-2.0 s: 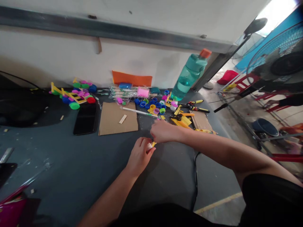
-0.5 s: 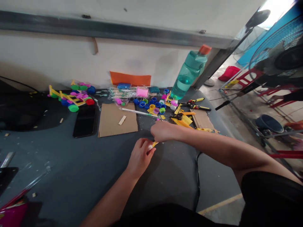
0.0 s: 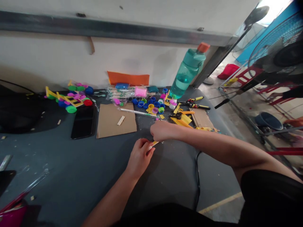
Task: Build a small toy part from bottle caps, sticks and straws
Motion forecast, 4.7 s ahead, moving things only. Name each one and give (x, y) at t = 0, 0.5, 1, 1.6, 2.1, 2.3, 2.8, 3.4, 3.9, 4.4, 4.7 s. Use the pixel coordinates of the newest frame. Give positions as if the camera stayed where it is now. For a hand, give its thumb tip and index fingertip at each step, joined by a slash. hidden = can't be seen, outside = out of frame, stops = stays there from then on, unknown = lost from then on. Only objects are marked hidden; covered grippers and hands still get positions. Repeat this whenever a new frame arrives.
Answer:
right hand: (158, 139)/(155, 137) (158, 139)/(156, 138) (158, 139)/(156, 138) (158, 140)/(156, 138) (157, 139)/(156, 138) (158, 139)/(156, 139) (158, 139)/(156, 138) (159, 134)/(163, 134) (160, 137)/(165, 139) (160, 137)/(162, 137) (161, 136)/(167, 130)

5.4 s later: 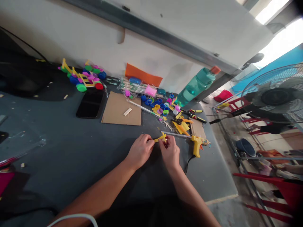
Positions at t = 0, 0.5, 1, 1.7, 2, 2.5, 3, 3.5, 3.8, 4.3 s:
left hand: (152, 144)/(153, 146) (152, 144)/(153, 145) (152, 145)/(154, 142) (152, 145)/(156, 143) (152, 145)/(156, 143) (152, 145)/(157, 143) (153, 145)/(157, 143) (153, 145)/(157, 144) (153, 145)/(158, 142) (153, 146)/(159, 141)

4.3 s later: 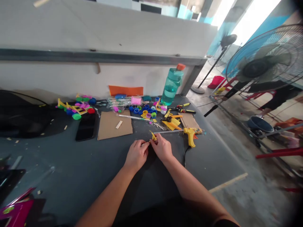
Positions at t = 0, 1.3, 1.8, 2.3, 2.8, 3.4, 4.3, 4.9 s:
left hand: (146, 148)/(151, 143) (151, 139)/(150, 140) (150, 141)/(149, 142) (150, 141)/(149, 142) (150, 142)/(150, 143) (149, 137)/(147, 139) stops
right hand: (153, 140)/(154, 138) (155, 141)/(154, 137) (155, 143)/(154, 138) (155, 140)/(154, 138) (154, 140)/(153, 138) (158, 138)/(158, 135) (158, 138)/(158, 138) (161, 138)/(161, 140)

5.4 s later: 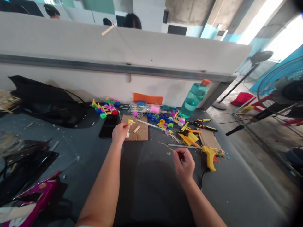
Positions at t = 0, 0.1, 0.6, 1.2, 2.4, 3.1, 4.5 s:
flat yellow straw strip: (168, 147) (167, 148) (166, 148) (175, 148) (166, 139) (166, 136) (164, 137)
black and yellow long-neck lighter: (205, 127) (205, 127) (205, 127) (205, 127) (205, 125) (211, 151) (179, 160)
left hand: (129, 126)/(128, 126) (130, 125)/(128, 123) (150, 126)/(152, 125) (174, 148)/(174, 150) (166, 139)/(164, 141) stops
right hand: (175, 152)/(176, 154) (174, 152)/(174, 154) (174, 150)/(174, 152) (176, 148)/(176, 150) (207, 128)/(201, 119) (208, 154)/(205, 144) (176, 164)/(176, 162)

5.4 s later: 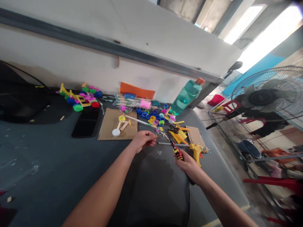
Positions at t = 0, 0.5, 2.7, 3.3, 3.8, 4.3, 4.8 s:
black and yellow long-neck lighter: (170, 158) (170, 158) (174, 158) (198, 128) (189, 125) stops
left hand: (158, 136)/(154, 138) (158, 136)/(154, 137) (158, 136)/(154, 137) (157, 133)/(154, 135) (157, 132)/(154, 136) (159, 133)/(157, 134) (167, 140)/(164, 135)

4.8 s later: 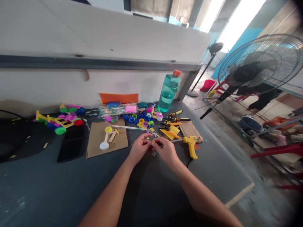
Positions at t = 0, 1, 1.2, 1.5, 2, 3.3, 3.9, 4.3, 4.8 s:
wooden stick assembly with white and yellow bottle caps: (106, 138) (106, 138) (106, 138) (106, 138) (106, 138) (122, 158) (143, 145) (143, 142) (141, 139)
flat yellow straw strip: (150, 141) (163, 146) (157, 155) (152, 148) (158, 138) (151, 170) (154, 169) (152, 162) (152, 161)
left hand: (154, 142)/(152, 136) (135, 131)/(134, 141) (134, 131)/(134, 141) (135, 132)/(136, 139) (137, 133)/(138, 139) (125, 158)/(123, 159) (144, 152)/(142, 144) (141, 150)/(139, 143) (140, 147)/(138, 140)
right hand: (153, 143)/(152, 144) (168, 136)/(168, 139) (154, 143)/(157, 145) (149, 149)/(147, 145) (160, 141)/(159, 142) (151, 159)/(154, 161) (157, 165)/(153, 162) (155, 159)/(151, 150) (188, 146)/(199, 146)

